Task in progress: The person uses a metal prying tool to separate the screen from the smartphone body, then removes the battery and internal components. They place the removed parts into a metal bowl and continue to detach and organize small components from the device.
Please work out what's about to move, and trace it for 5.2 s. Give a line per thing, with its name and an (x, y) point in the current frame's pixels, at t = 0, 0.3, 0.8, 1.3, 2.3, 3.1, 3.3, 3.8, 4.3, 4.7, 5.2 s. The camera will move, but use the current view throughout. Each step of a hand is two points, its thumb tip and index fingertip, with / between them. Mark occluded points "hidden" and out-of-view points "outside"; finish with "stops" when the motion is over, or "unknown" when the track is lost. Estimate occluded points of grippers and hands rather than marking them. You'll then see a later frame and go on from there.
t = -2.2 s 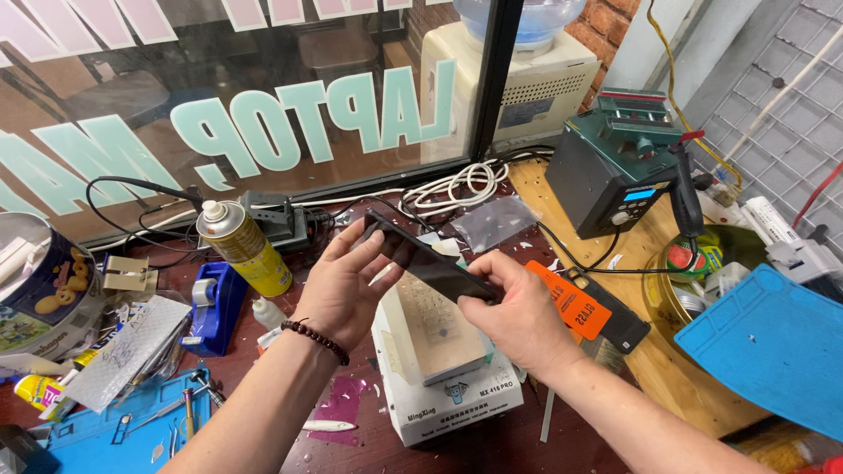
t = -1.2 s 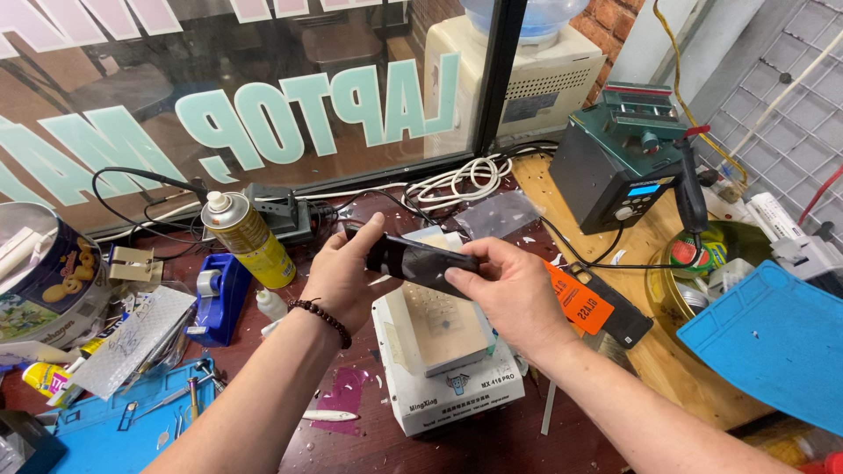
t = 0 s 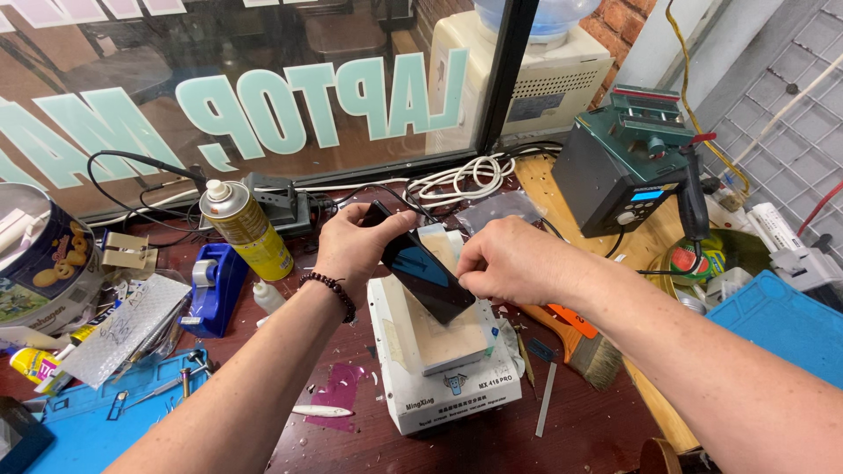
right hand: (468, 281)/(466, 282) (471, 285)/(467, 282) (471, 283)/(471, 294) (472, 292)/(456, 296) (468, 288)/(449, 288) (467, 287)/(455, 286) (468, 289)/(450, 288) (468, 287)/(455, 283) stops

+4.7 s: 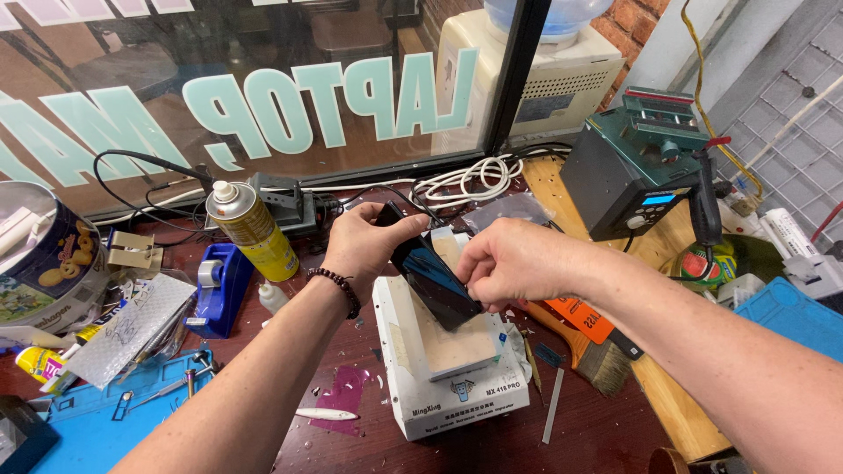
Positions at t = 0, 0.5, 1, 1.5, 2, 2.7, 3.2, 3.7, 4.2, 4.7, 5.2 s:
thin flat metal prying tool: (552, 406) (552, 406) (552, 406) (552, 406) (546, 327) (539, 226) (530, 230) (516, 230) (523, 236) (520, 244) (514, 276)
left hand: (424, 219)/(406, 220) (426, 220)/(405, 219) (393, 226)/(385, 232) (399, 232)/(380, 247) (396, 235)/(382, 251) (392, 235)/(383, 248) (399, 260)/(383, 251) stops
right hand: (481, 290)/(465, 291) (479, 290)/(463, 288) (557, 357)/(573, 365) (556, 386)/(565, 381) (558, 383)/(558, 369) (552, 222)/(550, 219) (518, 224)/(502, 224) (485, 239)/(483, 237) (493, 245)/(496, 245) (491, 255)/(494, 256) (478, 275)/(480, 269)

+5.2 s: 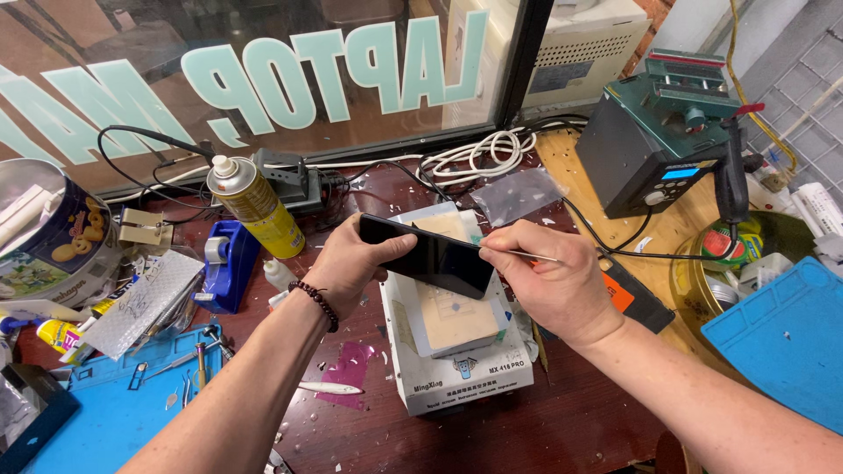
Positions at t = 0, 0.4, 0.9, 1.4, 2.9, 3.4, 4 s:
thin flat metal prying tool: (522, 254) (505, 269) (516, 233) (522, 233) (517, 246) (488, 239) (457, 233)
right hand: (485, 253)/(488, 247) (476, 258)/(482, 249) (482, 241)/(487, 248) (487, 244)/(494, 250) (481, 250)/(483, 245) (484, 220)/(464, 216) (448, 253)/(449, 240)

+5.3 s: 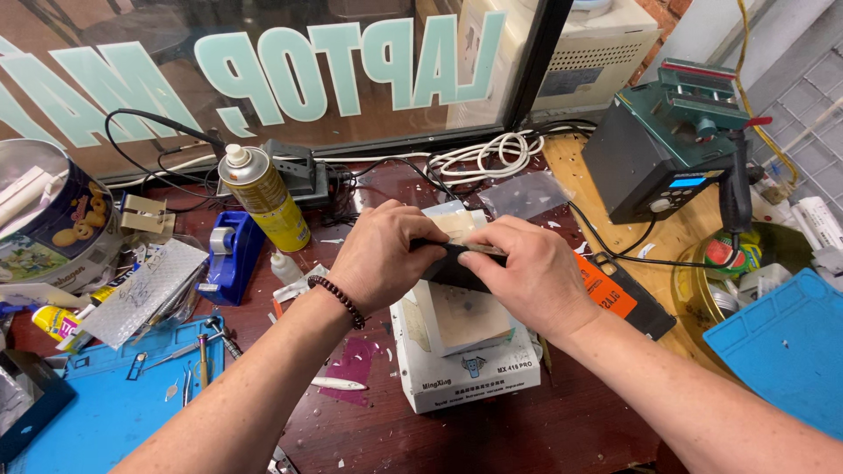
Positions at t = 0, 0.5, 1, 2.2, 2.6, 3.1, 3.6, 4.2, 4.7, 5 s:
black smartphone: (450, 263) (448, 263) (446, 262) (443, 254) (441, 257) (437, 256) (436, 257) (432, 256) (439, 255) (445, 257)
thin flat metal prying tool: (478, 248) (483, 269) (483, 271) hidden (553, 220) (547, 230) (544, 233) (531, 245) (527, 242) (500, 199)
left hand: (436, 253)/(439, 243) (440, 251)/(441, 240) (441, 251)/(440, 241) (413, 236)/(400, 231) (422, 240)/(402, 232) (418, 238)/(397, 231) (416, 237)/(395, 231) (413, 235)/(391, 232) (421, 239)/(399, 236) (428, 242)/(406, 238)
right hand: (468, 259)/(473, 248) (470, 259)/(469, 244) (470, 260)/(466, 246) (513, 192)/(494, 216) (521, 234)/(511, 225) (509, 241)/(509, 241) (505, 245)/(505, 245) (492, 248)/(492, 245) (495, 248)/(494, 244) (461, 216)/(469, 216)

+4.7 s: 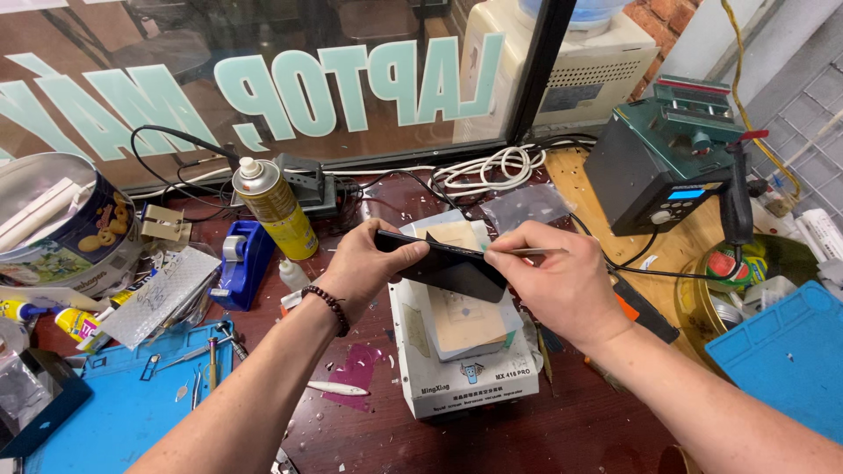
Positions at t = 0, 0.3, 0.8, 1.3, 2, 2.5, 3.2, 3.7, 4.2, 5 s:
black smartphone: (441, 265) (447, 267) (451, 270) (433, 256) (437, 230) (438, 220) (492, 228) (457, 243) (379, 257) (349, 285)
thin flat metal prying tool: (526, 252) (499, 210) (478, 211) (453, 235) (499, 143) (487, 182) (530, 227) (554, 252) (448, 250) (378, 291)
left hand: (424, 249)/(403, 246) (430, 252)/(409, 248) (436, 254)/(416, 250) (432, 254)/(420, 239) (420, 195)/(419, 184) (446, 190)/(439, 167) (477, 250)/(518, 154) (403, 194)/(366, 201) (354, 198)/(369, 223) (315, 219)/(323, 223)
right hand: (494, 257)/(494, 254) (461, 226)/(469, 226) (444, 232)/(452, 230) (439, 239)/(445, 236) (465, 164)/(447, 150) (471, 183)/(453, 160) (491, 254)/(485, 229) (506, 258)/(506, 255) (412, 263)/(402, 226) (394, 316)/(394, 312)

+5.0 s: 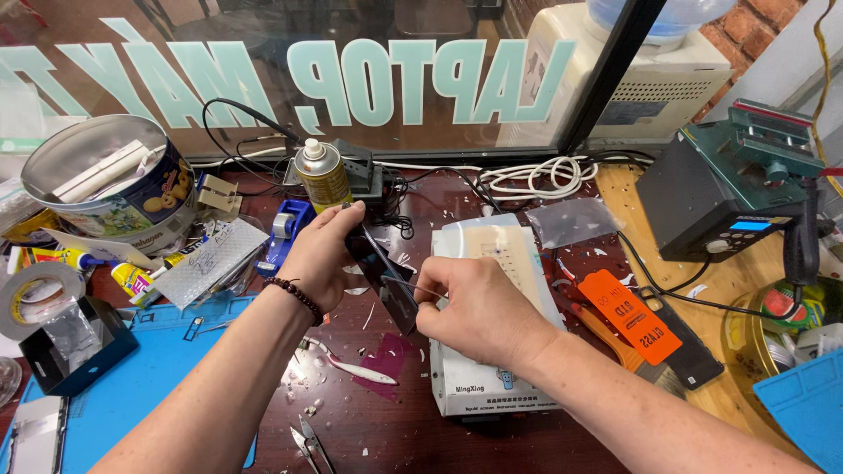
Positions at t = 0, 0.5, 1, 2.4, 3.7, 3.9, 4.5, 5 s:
black smartphone: (383, 276) (385, 285) (393, 292) (403, 287) (385, 287) (381, 283) (328, 295) (327, 295)
thin flat metal prying tool: (415, 286) (404, 287) (403, 252) (406, 222) (385, 209) (396, 201) (412, 199) (406, 257)
black plastic phone inner frame: hidden hidden (418, 299) (423, 290) (408, 287) (400, 282) (391, 279) (399, 333)
left hand: (360, 207)/(365, 212) (379, 217)/(381, 217) (387, 229)/(384, 225) (414, 282)/(391, 212) (404, 290)/(367, 202) (401, 292)/(361, 196) (320, 287)/(313, 242) (296, 249)/(344, 246)
right hand: (429, 313)/(428, 308) (411, 312)/(414, 297) (415, 282)/(415, 268) (410, 266)/(392, 218) (398, 227)/(391, 214) (401, 225)/(397, 221) (420, 219)/(421, 224) (416, 275)/(412, 273)

